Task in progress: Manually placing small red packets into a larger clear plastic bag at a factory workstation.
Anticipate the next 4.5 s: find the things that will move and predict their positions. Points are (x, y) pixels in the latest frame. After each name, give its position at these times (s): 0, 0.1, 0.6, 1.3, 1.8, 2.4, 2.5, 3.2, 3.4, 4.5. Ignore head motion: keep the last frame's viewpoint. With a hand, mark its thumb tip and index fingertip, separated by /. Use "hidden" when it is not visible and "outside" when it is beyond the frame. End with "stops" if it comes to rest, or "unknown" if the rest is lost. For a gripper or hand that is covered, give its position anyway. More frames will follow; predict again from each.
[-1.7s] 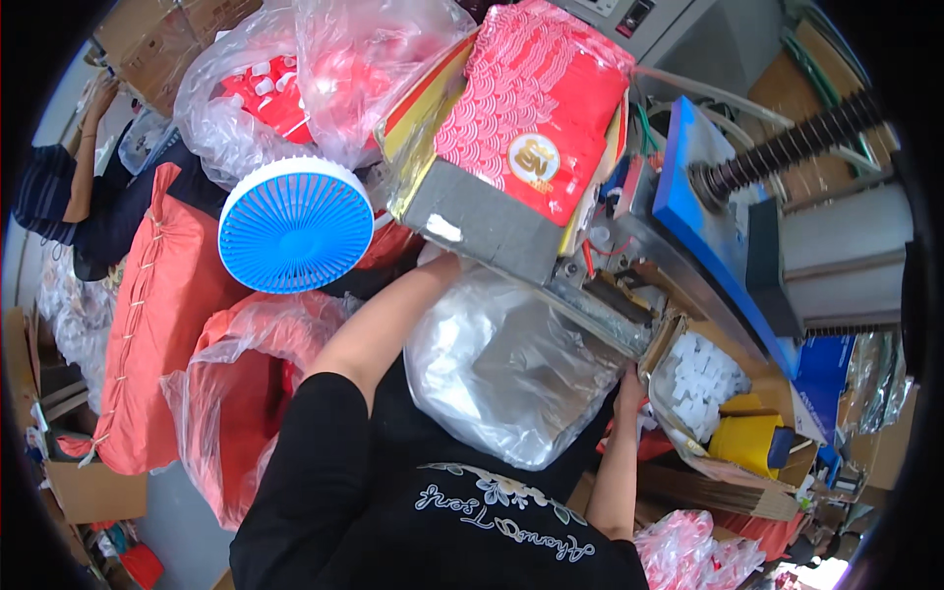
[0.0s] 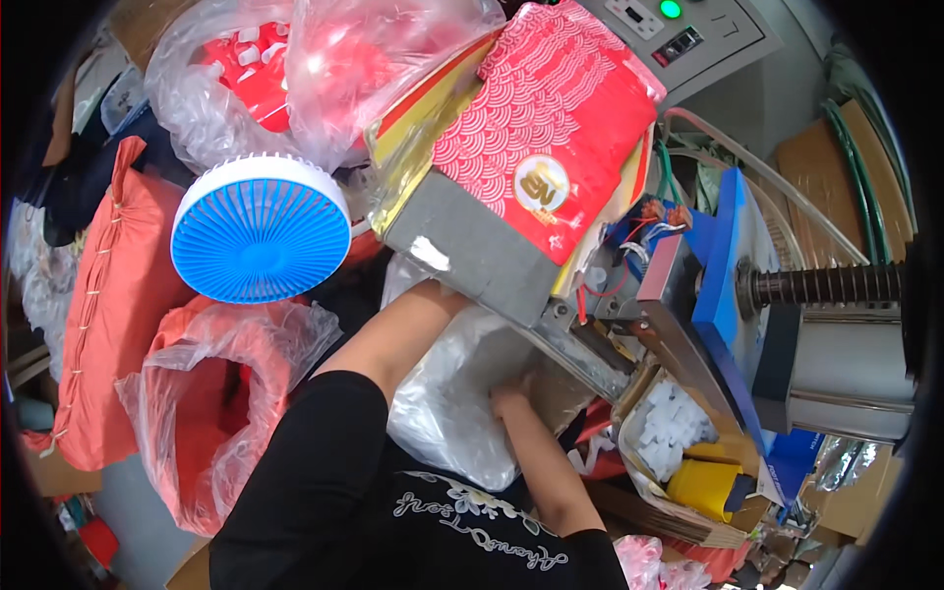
large clear plastic bag: (460, 383) (457, 382) (489, 364) (496, 341) (506, 346) (494, 341) (493, 343) (480, 360) (487, 359) (487, 359)
stack of red pouches: hidden hidden (263, 371) (263, 371) (295, 343) (275, 336) (273, 340) (258, 376) (227, 415) (397, 491)
left hand: (497, 265)/(505, 261) (498, 272)/(507, 268) (494, 266)/(495, 261) (307, 396)/(317, 389) (295, 354)/(294, 373) (293, 325)/(285, 345) (288, 332)/(283, 348) (245, 374)/(242, 366) (214, 424)/(222, 402) (405, 427)/(429, 421)
right hand: (491, 400)/(495, 377) (507, 376)/(517, 360) (511, 388)/(519, 376) (501, 389)/(499, 380) (506, 411)/(503, 398) (497, 410)/(494, 407) (498, 412)/(494, 408) (485, 402)/(484, 392) (424, 425)/(417, 401) (432, 452)/(436, 421)

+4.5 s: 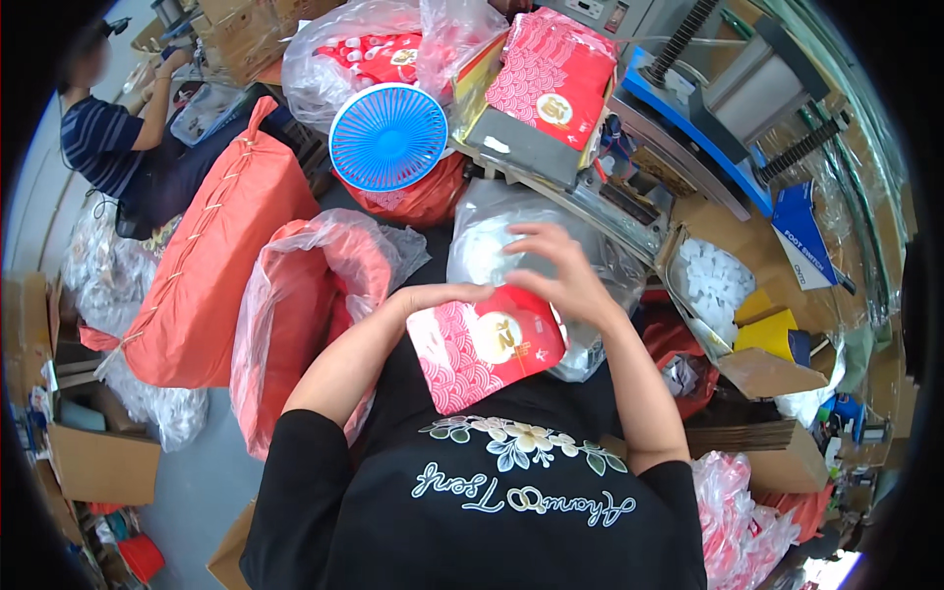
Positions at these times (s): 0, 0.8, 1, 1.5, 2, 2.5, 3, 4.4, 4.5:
stack of red pouches: (487, 347) (449, 328) (455, 330) (470, 320) (502, 342) (527, 325) (528, 351) (493, 241) (480, 200)
left hand: (489, 281)/(507, 302) (443, 306)/(465, 293) (455, 312)/(473, 301) (482, 298)/(487, 292) (456, 240)/(491, 267) (481, 316)/(489, 306) (503, 338)/(520, 311) (425, 262)/(404, 216) (411, 221)/(395, 180)
right hand: (515, 279)/(516, 251) (500, 350)/(507, 258) (486, 366)/(486, 256) (539, 326)/(513, 305) (543, 343)/(533, 324) (562, 343)/(572, 307) (611, 338)/(581, 337) (612, 290)/(619, 297) (727, 301)/(728, 304)

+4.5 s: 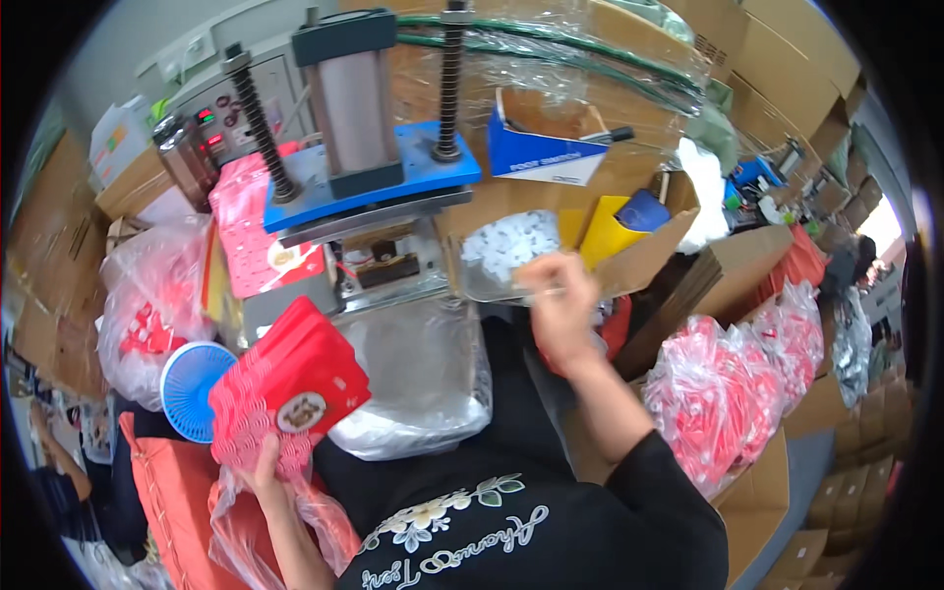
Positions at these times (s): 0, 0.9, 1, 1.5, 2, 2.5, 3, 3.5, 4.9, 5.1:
stack of red pouches: (288, 391) (271, 216) (268, 212) (270, 232) (269, 251) stops
red printed pouch: hidden hidden hidden hidden hidden hidden hidden (283, 260) (400, 331) (399, 303)
white plastic spout: hidden hidden hidden hidden hidden hidden hidden hidden (412, 278) (398, 250)
left hand: (270, 434)/(241, 409) (271, 230)/(245, 222) (268, 222)/(241, 212) (263, 252)/(223, 224) (266, 296)/(238, 270) (273, 310)/(248, 296) (282, 328)/(245, 304) (292, 256)/(292, 216) (412, 337)/(411, 346) (403, 293)/(409, 301)
right hand: (533, 274)/(536, 276) (645, 211)/(647, 204) (647, 207)/(648, 202) (523, 256)/(520, 243) (496, 266)/(492, 251) (353, 345)/(351, 300) (380, 350)/(368, 311) (504, 273)/(497, 261) (436, 292)/(433, 271) (489, 262)/(489, 248)

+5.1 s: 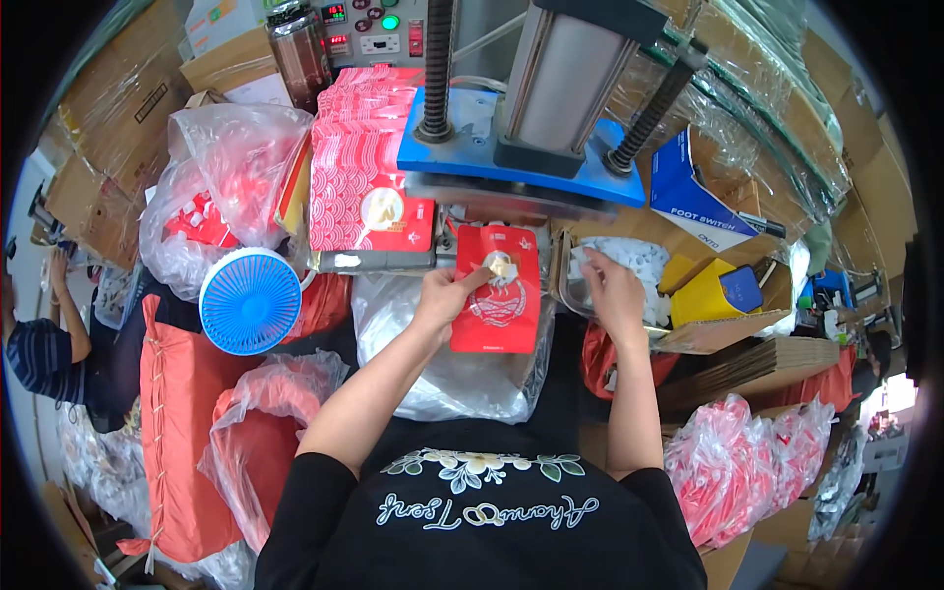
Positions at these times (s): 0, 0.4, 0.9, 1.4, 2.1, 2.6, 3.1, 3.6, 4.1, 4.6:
red printed pouch: (372, 208) (389, 233) (463, 323) (496, 291) (451, 344) (451, 344) (451, 344) (451, 344) hidden hidden
red printed pouch: hidden hidden (373, 211) (373, 211) (417, 259) (484, 321) (485, 281) (454, 348) stops
red printed pouch: hidden hidden hidden hidden (372, 212) (372, 212) (372, 212) (418, 276) (484, 305) (453, 343)
white plastic spout: hidden hidden (497, 308) (501, 224) hidden hidden hidden hidden hidden hidden
white plastic spout: hidden hidden hidden hidden (583, 278) (511, 280) hidden hidden hidden hidden
white plastic spout: hidden hidden hidden hidden hidden hidden hidden (547, 271) (495, 244) hidden
left hand: (488, 269)/(489, 278) (407, 281)/(398, 241) (456, 333)/(456, 329) (490, 259)/(492, 269) (395, 287)/(397, 276) (475, 316)/(472, 318) (465, 251)/(459, 247) (419, 297)/(417, 294) (482, 296)/(479, 302) (433, 263)/(412, 218)
right hand: (582, 269)/(585, 254) (586, 273)/(588, 257) (499, 310)/(505, 292) (598, 281)/(603, 273) (583, 286)/(584, 267) (512, 298)/(509, 273) (580, 264)/(582, 242) (549, 281)/(553, 257) (549, 268)/(557, 243) (598, 275)/(601, 266)

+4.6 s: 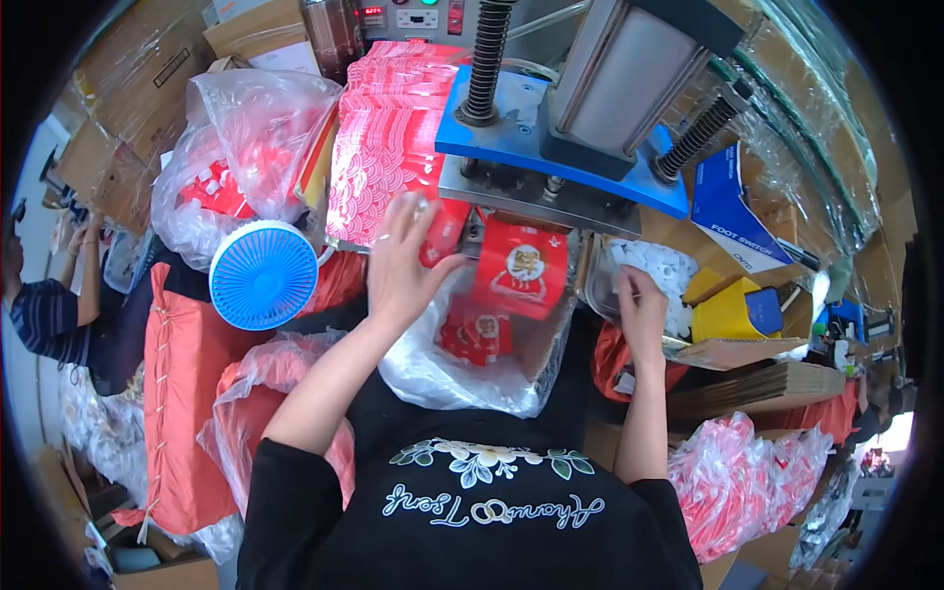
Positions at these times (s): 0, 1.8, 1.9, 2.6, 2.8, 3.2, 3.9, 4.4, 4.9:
red printed pouch: (410, 215) (466, 350) (466, 350) (466, 350) (466, 350) (466, 350) hidden hidden hidden
red printed pouch: hidden (421, 246) (434, 255) (518, 287) (507, 277) (517, 279) (517, 279) hidden hidden
red printed pouch: hidden (388, 193) (388, 193) (388, 193) (388, 193) (391, 211) (501, 321) (506, 286) (507, 265)
white plastic spout: hidden (622, 274) (605, 273) (530, 216) hidden hidden hidden hidden hidden
white plastic spout: hidden hidden hidden hidden hidden (637, 271) (526, 270) hidden hidden
left hand: (453, 251)/(434, 203) (404, 272)/(408, 259) (416, 282)/(420, 267) (506, 259)/(508, 267) (490, 249)/(490, 254) (391, 268)/(390, 248) (489, 313)/(487, 318) (510, 258)/(511, 266) (412, 225)/(412, 217)
right hand: (621, 278)/(625, 268) (620, 282)/(625, 263) (605, 281)/(611, 264) (618, 273)/(625, 258) (606, 283)/(605, 264) (634, 279)/(636, 262) (535, 288)/(536, 260) (521, 350)/(519, 344) (502, 358)/(500, 347)

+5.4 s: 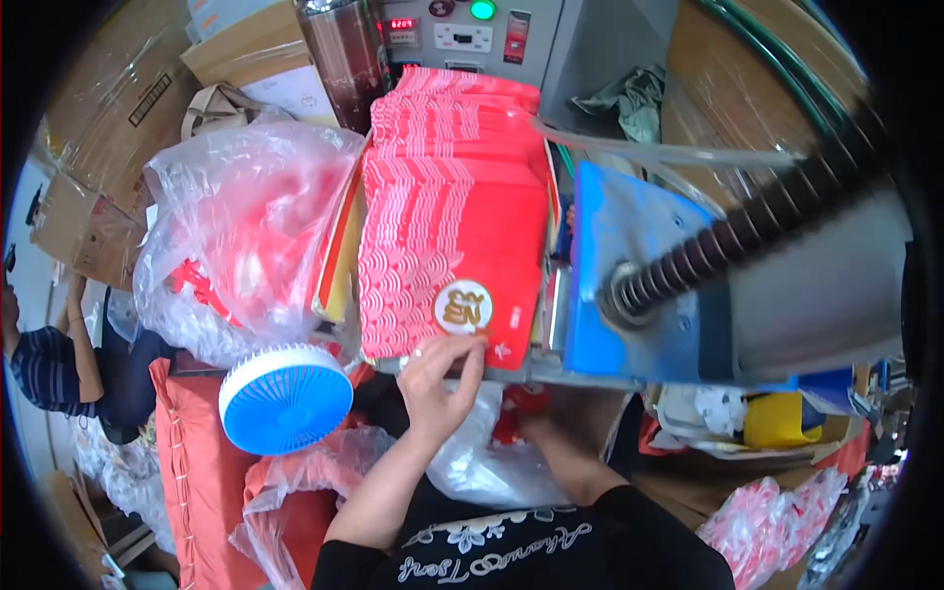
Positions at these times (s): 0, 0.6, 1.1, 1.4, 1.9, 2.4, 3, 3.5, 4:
red printed pouch: (450, 280) (475, 346) (555, 446) (547, 441) (582, 442) (604, 415) stops
red printed pouch: hidden hidden (452, 306) (452, 306) (452, 306) (452, 306) (539, 430) (586, 390) (590, 374)
red printed pouch: hidden hidden hidden hidden hidden hidden (450, 314) (450, 314) (463, 336)
white plastic spout: hidden (554, 458) (619, 440) (616, 438) (607, 364) (610, 365) (614, 366) hidden hidden
white plastic spout: hidden hidden hidden hidden hidden (675, 353) (601, 438) (609, 321) hidden
left hand: (477, 346)/(478, 338) (455, 375)/(466, 342) (532, 438)/(530, 428) (532, 434)/(528, 427) (561, 413)/(553, 409) (546, 353)/(521, 320) (533, 439)/(535, 432) (581, 361)/(579, 366) (472, 372)/(464, 343)
right hand: (505, 426)/(502, 415) (551, 462)/(548, 448) (623, 448)/(623, 424) (616, 447)/(612, 424) (625, 398)/(630, 361) (672, 352)/(676, 343) (606, 445)/(608, 426) (702, 381)/(707, 366) (694, 374)/(693, 363)

